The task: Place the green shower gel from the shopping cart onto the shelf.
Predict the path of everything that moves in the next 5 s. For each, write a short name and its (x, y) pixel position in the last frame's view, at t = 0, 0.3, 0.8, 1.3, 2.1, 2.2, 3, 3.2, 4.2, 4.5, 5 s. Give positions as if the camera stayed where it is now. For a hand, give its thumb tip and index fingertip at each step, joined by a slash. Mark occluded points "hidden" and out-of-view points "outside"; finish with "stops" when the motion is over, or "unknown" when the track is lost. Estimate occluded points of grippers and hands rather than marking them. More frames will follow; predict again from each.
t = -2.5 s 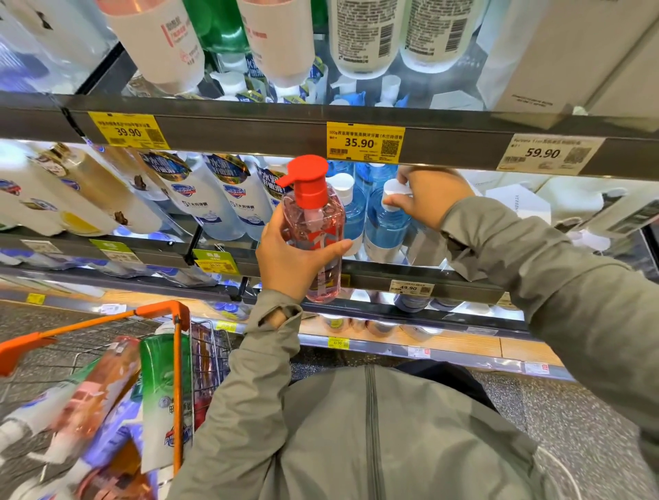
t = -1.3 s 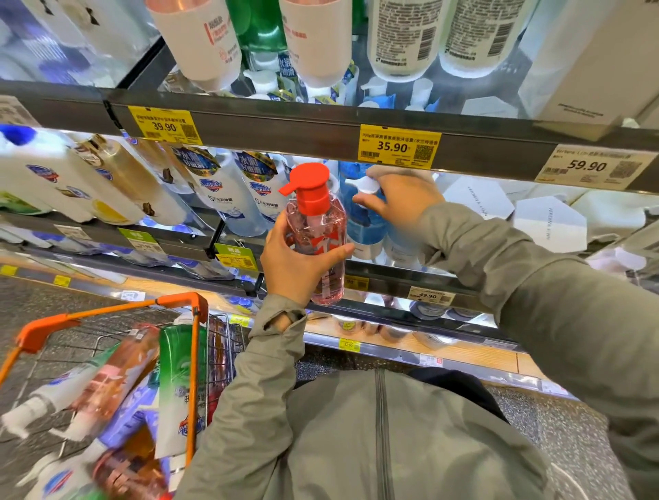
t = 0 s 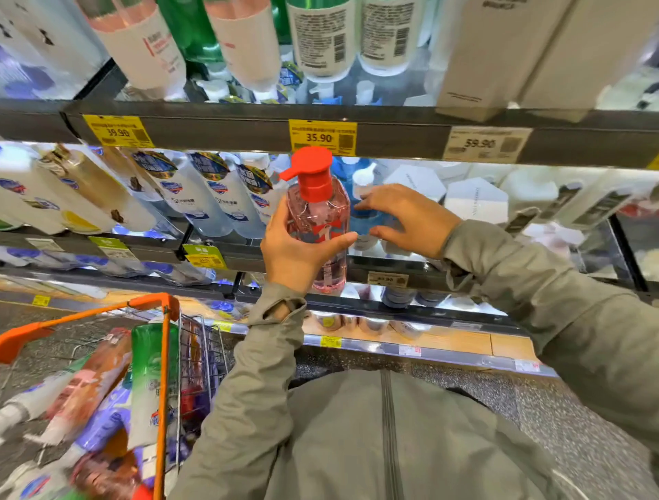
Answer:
clear pink bottle with red pump: (320, 225) (441, 277) hidden hidden hidden hidden hidden hidden hidden hidden hidden
left hand: (360, 234)/(311, 191) (447, 269)/(393, 207) outside unknown
right hand: (372, 234)/(360, 209) (458, 267)/(440, 224) outside outside unknown

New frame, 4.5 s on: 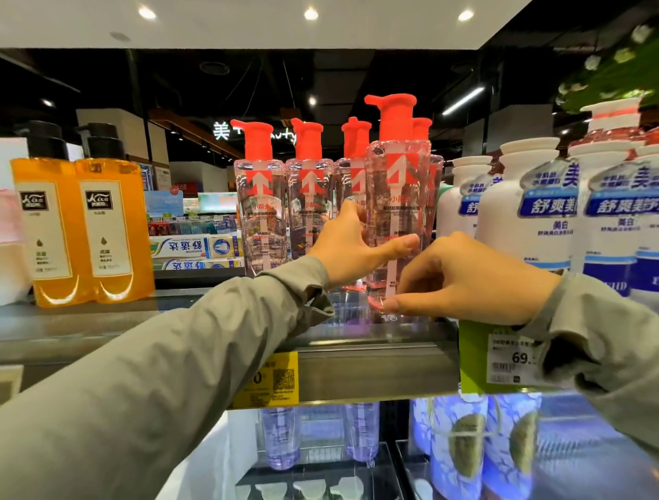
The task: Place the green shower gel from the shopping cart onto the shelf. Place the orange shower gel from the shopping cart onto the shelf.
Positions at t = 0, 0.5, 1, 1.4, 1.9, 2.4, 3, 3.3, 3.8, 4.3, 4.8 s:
clear pink bottle with red pump: (396, 211) (417, 207) (418, 206) (403, 207) stops
left hand: (414, 235)/(370, 214) (431, 239)/(395, 215) (430, 242)/(388, 217) (410, 268)/(381, 252) (331, 296)/(313, 272) outside/(100, 449) outside outside outside outside outside
right hand: (378, 301)/(392, 312) (386, 299)/(400, 310) (385, 299)/(397, 308) (384, 299)/(394, 307) (333, 325)/(336, 318) (133, 469)/(143, 423) outside outside outside outside outside

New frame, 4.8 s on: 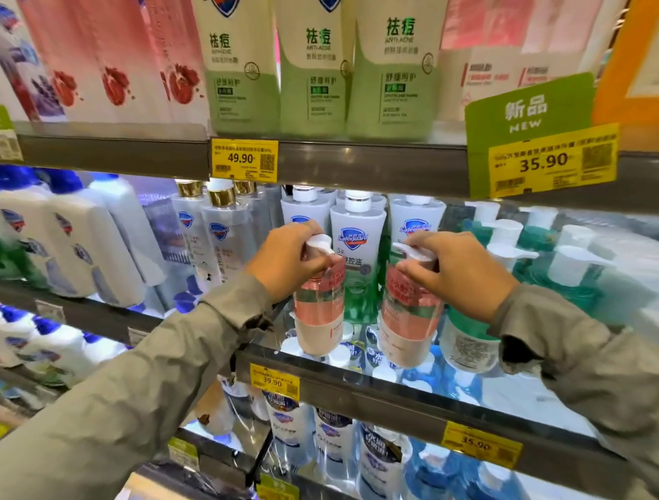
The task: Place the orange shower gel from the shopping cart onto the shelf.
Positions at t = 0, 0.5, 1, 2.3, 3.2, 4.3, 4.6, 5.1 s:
pink pump bottle with white label: (319, 299) (329, 305) (373, 320) outside (502, 18) (502, 18) (503, 18) (507, 5)
pink pump bottle with white label: (410, 307) (426, 322) (486, 350) outside (627, 10) (606, 15) (602, 16) (600, 12)
left hand: (336, 256)/(324, 246) (341, 254)/(337, 239) (394, 252)/(390, 238) outside outside unknown
right hand: (394, 258)/(399, 246) (422, 268)/(426, 256) (490, 266)/(497, 258) unknown

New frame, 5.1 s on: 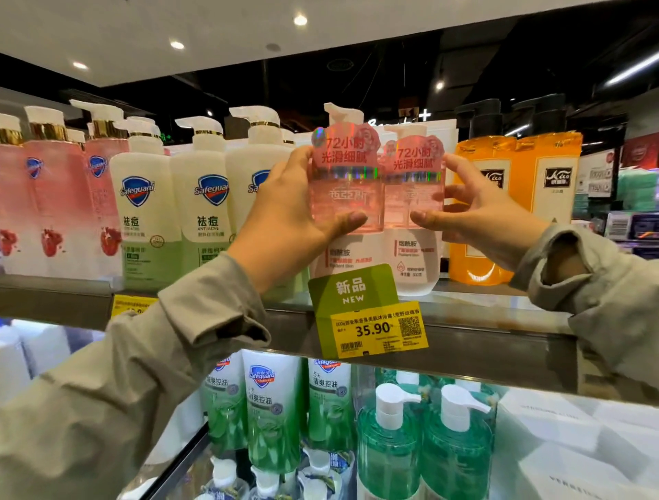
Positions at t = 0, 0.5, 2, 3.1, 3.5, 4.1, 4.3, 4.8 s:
left hand: (371, 218)/(339, 159) (358, 215)/(336, 156) outside unknown
right hand: (412, 221)/(422, 157) (411, 216)/(419, 176) outside unknown

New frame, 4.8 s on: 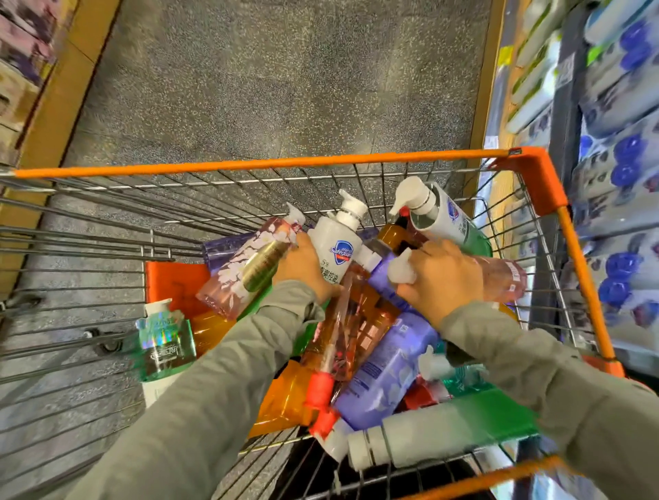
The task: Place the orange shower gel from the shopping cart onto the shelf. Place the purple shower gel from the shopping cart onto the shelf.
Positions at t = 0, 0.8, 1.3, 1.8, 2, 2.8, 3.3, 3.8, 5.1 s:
white and green Safeguard shower gel bottle: (327, 260) (330, 250) (363, 444) hidden hidden hidden hidden hidden hidden
orange-pink floral shower gel bottle: (476, 278) (443, 315) outside hidden hidden hidden hidden hidden hidden
left hand: (345, 288)/(306, 243) (372, 308)/(307, 211) outside/(341, 475) unknown
right hand: (406, 316)/(421, 286) (440, 337)/(489, 306) unknown

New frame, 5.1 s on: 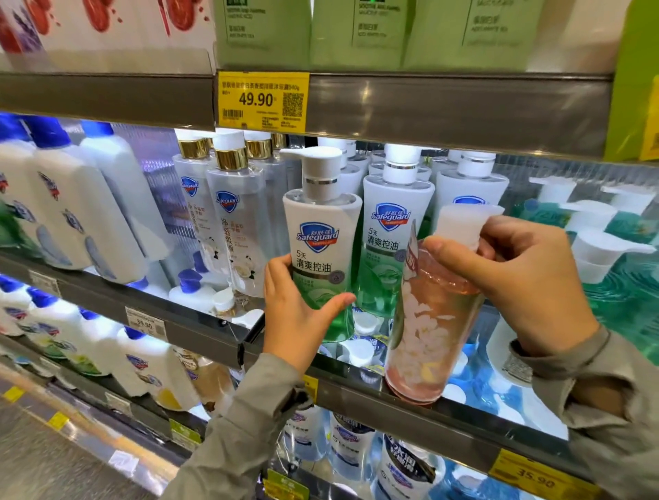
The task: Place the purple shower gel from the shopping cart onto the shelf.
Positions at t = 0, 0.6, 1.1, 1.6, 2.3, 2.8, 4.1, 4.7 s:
white and green Safeguard shower gel bottle: (322, 253) (326, 235) stops
orange-pink floral shower gel bottle: (435, 309) (435, 311) (435, 314) (437, 312) (437, 302) (435, 299) (440, 305) (626, 394)
left hand: (352, 296)/(303, 263) (350, 275)/(307, 243) (350, 274)/(307, 241) (349, 274)/(306, 243) (349, 274)/(306, 244) (350, 274)/(307, 243) (367, 330)/(359, 306) (474, 443)/(498, 427)
right hand: (435, 242)/(484, 269) (432, 241)/(480, 269) (463, 284)/(458, 226) (440, 344)/(443, 273) (441, 333)/(460, 256) (389, 329)/(448, 271) (406, 353)/(440, 302) outside/(604, 371)

